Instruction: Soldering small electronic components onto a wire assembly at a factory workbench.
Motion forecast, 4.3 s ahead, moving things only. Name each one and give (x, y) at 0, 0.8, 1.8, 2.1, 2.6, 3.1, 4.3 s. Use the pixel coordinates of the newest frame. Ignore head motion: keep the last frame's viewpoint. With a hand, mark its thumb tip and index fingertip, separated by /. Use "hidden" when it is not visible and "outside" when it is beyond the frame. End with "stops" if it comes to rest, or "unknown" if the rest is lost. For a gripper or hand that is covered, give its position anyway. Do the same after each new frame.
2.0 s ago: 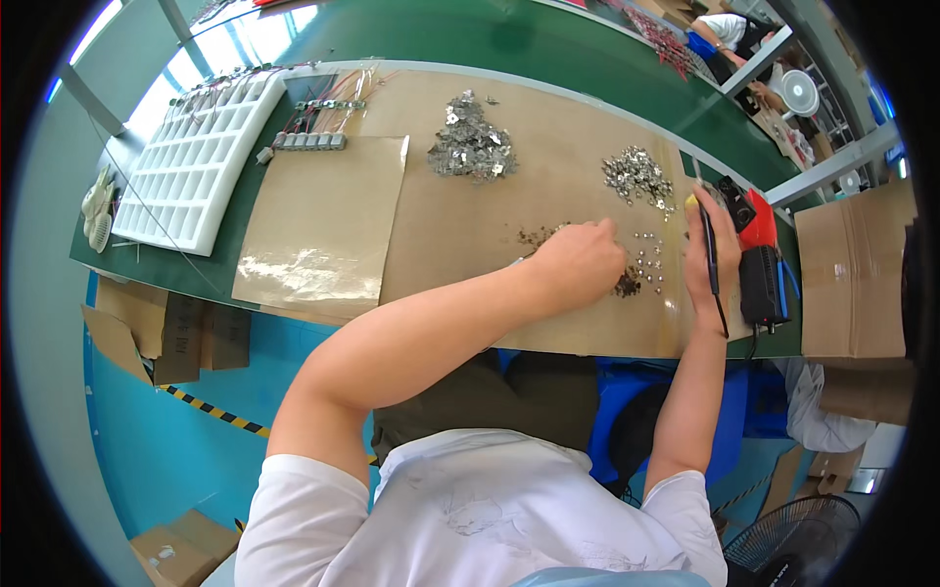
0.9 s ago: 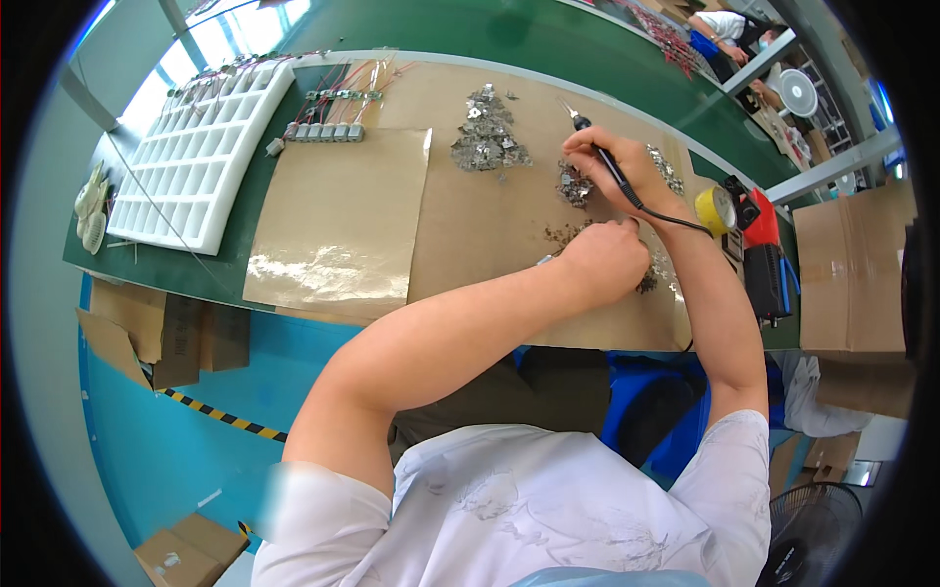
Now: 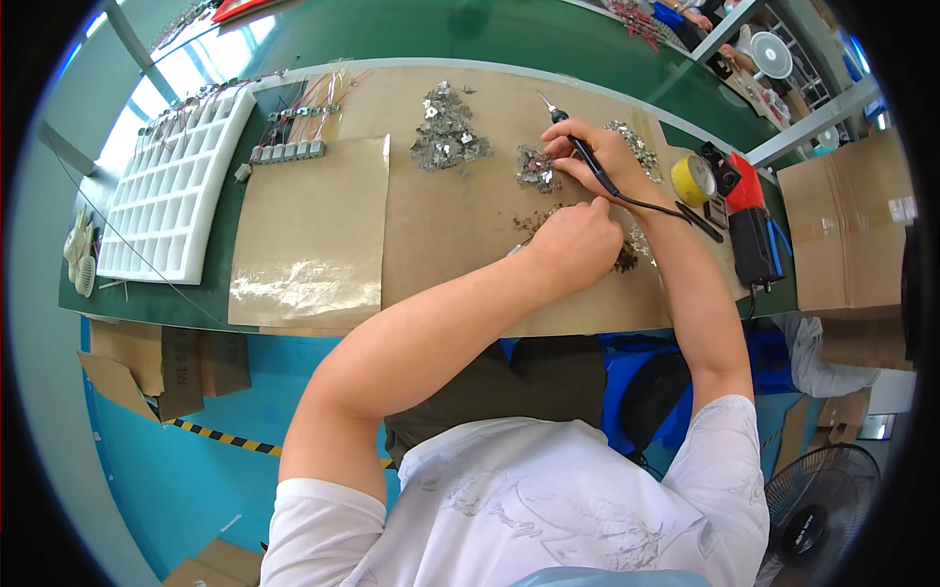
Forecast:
black soldering iron: (582, 148) (681, 213) (651, 240) (639, 240) (630, 240) stops
wire assembly with grey connector and small circuit board: (520, 249) hidden (574, 6) (606, 5) stops
wire assembly with grey connector and green circuit board: hidden hidden hidden hidden hidden (292, 120) (570, 290)
left hand: (594, 251)/(594, 243) (608, 224)/(593, 213) (561, 61)/(550, 50) (420, 154)/(411, 154) (279, 154)/(268, 151) (325, 145)/(321, 144) (519, 267)/(512, 234)
right hand: (559, 162)/(549, 139) (646, 199)/(664, 185) (623, 229)/(637, 215) (612, 231)/(621, 214) (612, 237)/(615, 220) stops

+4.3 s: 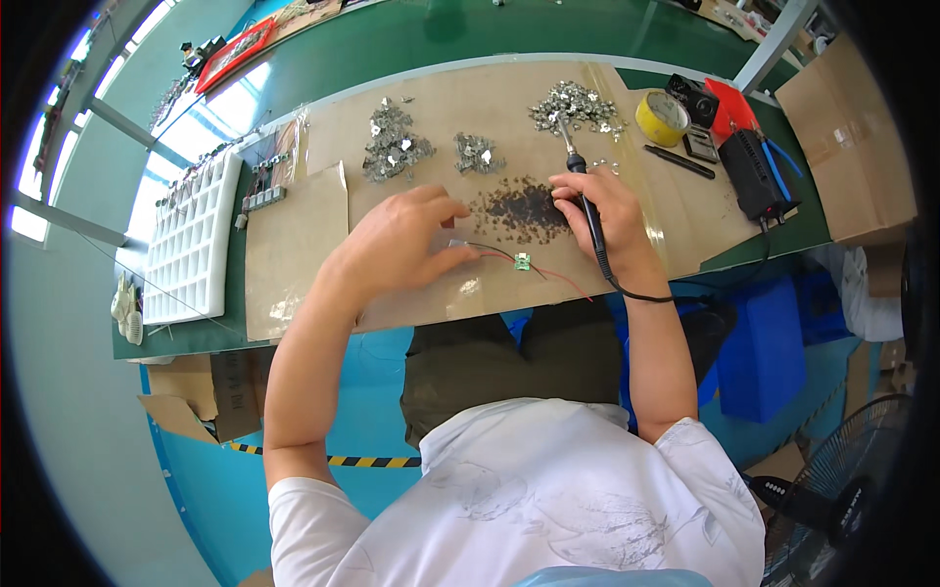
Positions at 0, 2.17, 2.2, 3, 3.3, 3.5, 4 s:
black soldering iron: (585, 194) (610, 246) (610, 247) (622, 239) (614, 244) (611, 243) (619, 238)
left hand: (468, 249)/(458, 220) (514, 204)/(508, 202) (513, 204)/(507, 201) (525, 201)/(518, 196) (518, 205)/(512, 203) (517, 207)/(511, 205) (525, 203)/(518, 200)
right hand: (568, 201)/(562, 178) (593, 236)/(594, 223) (592, 236)/(594, 223) (602, 230)/(602, 218) (599, 231)/(594, 218) (590, 234)/(594, 222) (600, 231)/(598, 217)

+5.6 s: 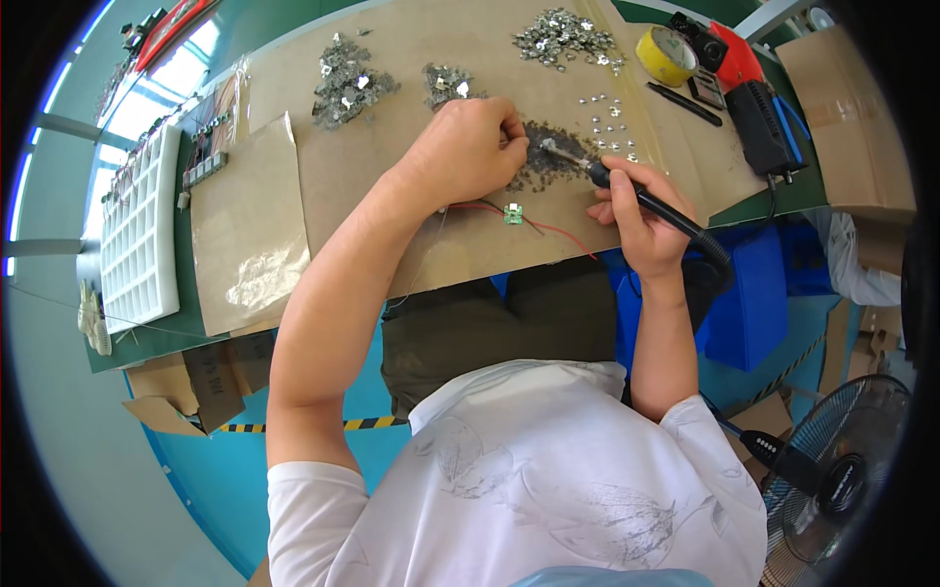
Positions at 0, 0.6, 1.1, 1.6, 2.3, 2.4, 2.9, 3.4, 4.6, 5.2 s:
black soldering iron: (632, 191) (639, 190) (558, 199) (607, 191) (625, 173) (629, 181) (627, 188) (627, 188) (652, 185) (774, 110)
wire assembly with grey connector and green circuit board: (513, 214) (513, 214) (517, 202) (534, 176) (529, 184) (531, 184) (541, 176) hidden (545, 172) (537, 172)
left hand: (521, 144)/(509, 138) (514, 121)/(501, 121) (465, 143)/(484, 148) (514, 173)/(521, 161) (509, 155)/(498, 147) (511, 154)/(499, 146) (522, 147)/(507, 142) unknown
right hand: (612, 176)/(606, 161) (616, 190)/(623, 160) (533, 216)/(534, 192) (569, 183)/(579, 155) (604, 180)/(610, 139) (607, 180)/(611, 150) (610, 176)/(610, 162) (611, 174)/(609, 162) (636, 171)/(634, 156) (766, 84)/(758, 87)

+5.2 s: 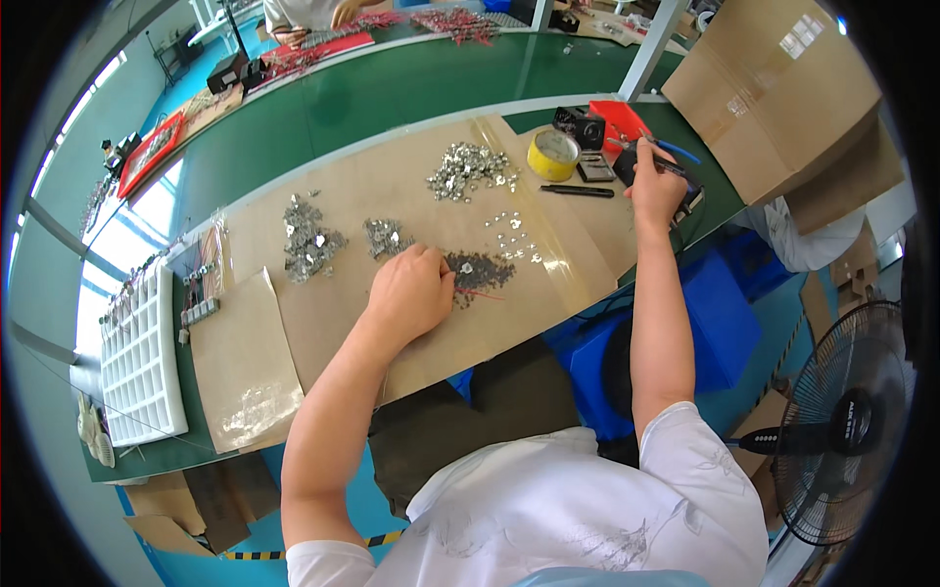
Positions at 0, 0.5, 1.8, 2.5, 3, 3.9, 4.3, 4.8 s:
black soldering iron: (654, 158) (610, 153) (610, 153) (610, 153) (610, 153) (610, 153) (617, 154) (648, 193)
wire assembly with grey connector and green circuit board: (466, 291) (464, 291) (461, 303) (462, 303) (457, 313) (460, 294) (467, 286) (468, 271)
left hand: (447, 277)/(438, 275) (447, 278)/(438, 277) (443, 299)/(438, 291) (442, 300)/(437, 292) (442, 311)/(438, 298) (444, 278)/(434, 277) (449, 271)/(437, 269) (451, 260)/(437, 255)
right hand: (641, 139)/(638, 144) (601, 148)/(590, 149) (658, 95)/(657, 94) (635, 68)/(636, 70) (658, 70)/(653, 72) (596, 170)/(581, 168) (630, 157)/(623, 159) (649, 186)/(649, 183)

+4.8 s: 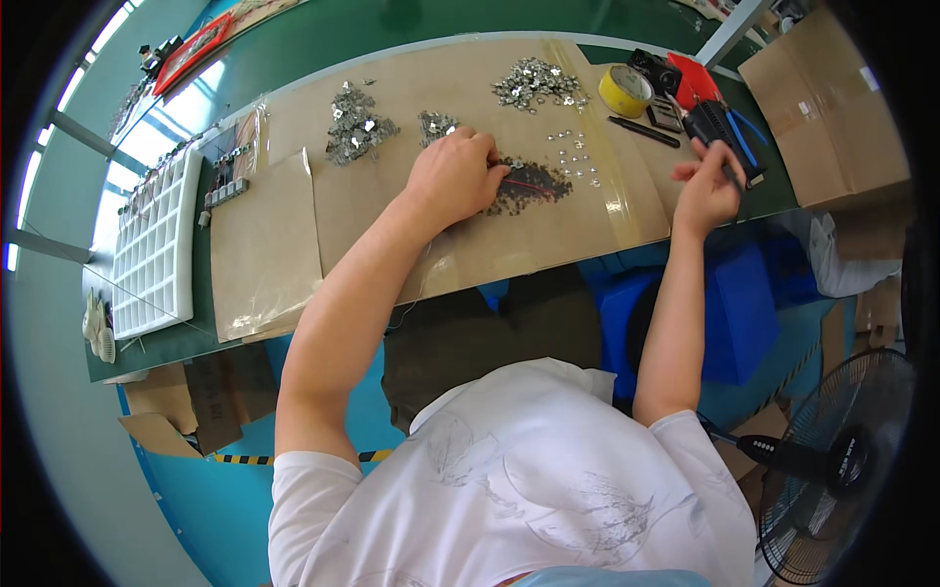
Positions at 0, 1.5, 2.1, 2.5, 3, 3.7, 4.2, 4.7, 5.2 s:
black soldering iron: (711, 150) (596, 166) (594, 166) (641, 188) (637, 219) (629, 222) stops
wire assembly with grey connector and green circuit board: (517, 183) (534, 179) (539, 179) hidden hidden hidden hidden hidden hidden
left hand: (501, 168)/(487, 161) (530, 153)/(519, 152) (536, 175)/(525, 168) (538, 186)/(529, 178) stops
right hand: (713, 143)/(714, 142) (581, 180)/(574, 159) (578, 180)/(576, 155) (642, 191)/(642, 174) (624, 202)/(622, 202) (615, 206)/(614, 207) stops

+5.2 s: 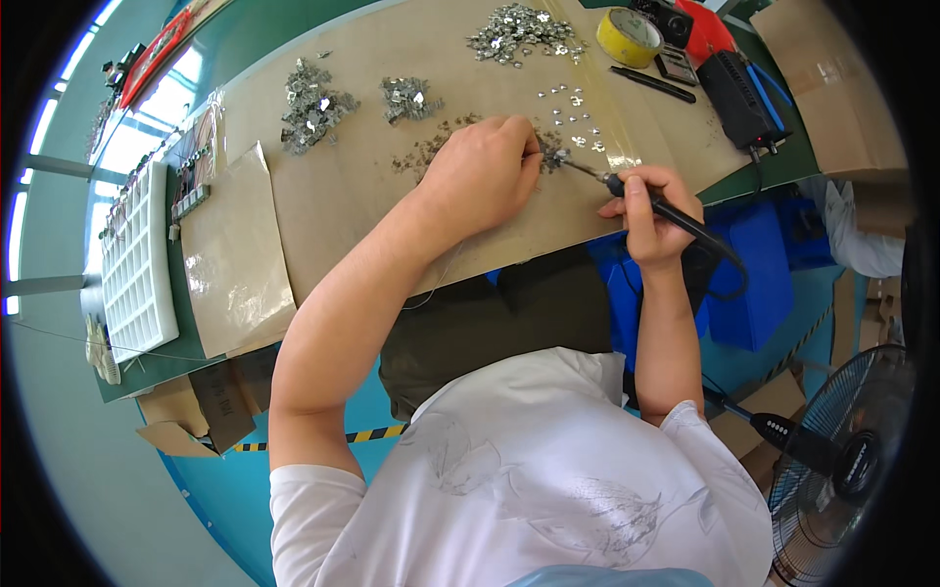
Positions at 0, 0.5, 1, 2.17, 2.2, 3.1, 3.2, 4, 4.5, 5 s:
black soldering iron: (646, 200) (655, 193) (658, 192) (639, 183) (643, 187) (646, 191) (647, 191) (650, 187) (666, 95) (480, 64)
wire assembly with grey connector and green circuit board: hidden (535, 155) (545, 156) (417, 180) (420, 180) (430, 183) (432, 183) (431, 180) (445, 180) (473, 157)
left hand: (532, 157)/(522, 149) (524, 147)/(536, 129) (536, 174)/(531, 172) (520, 157)/(511, 153) (520, 156)/(511, 153) (538, 163)/(529, 159) (539, 162)/(530, 158) (540, 161)/(531, 157) (537, 169)/(530, 166) (538, 178)/(537, 162)

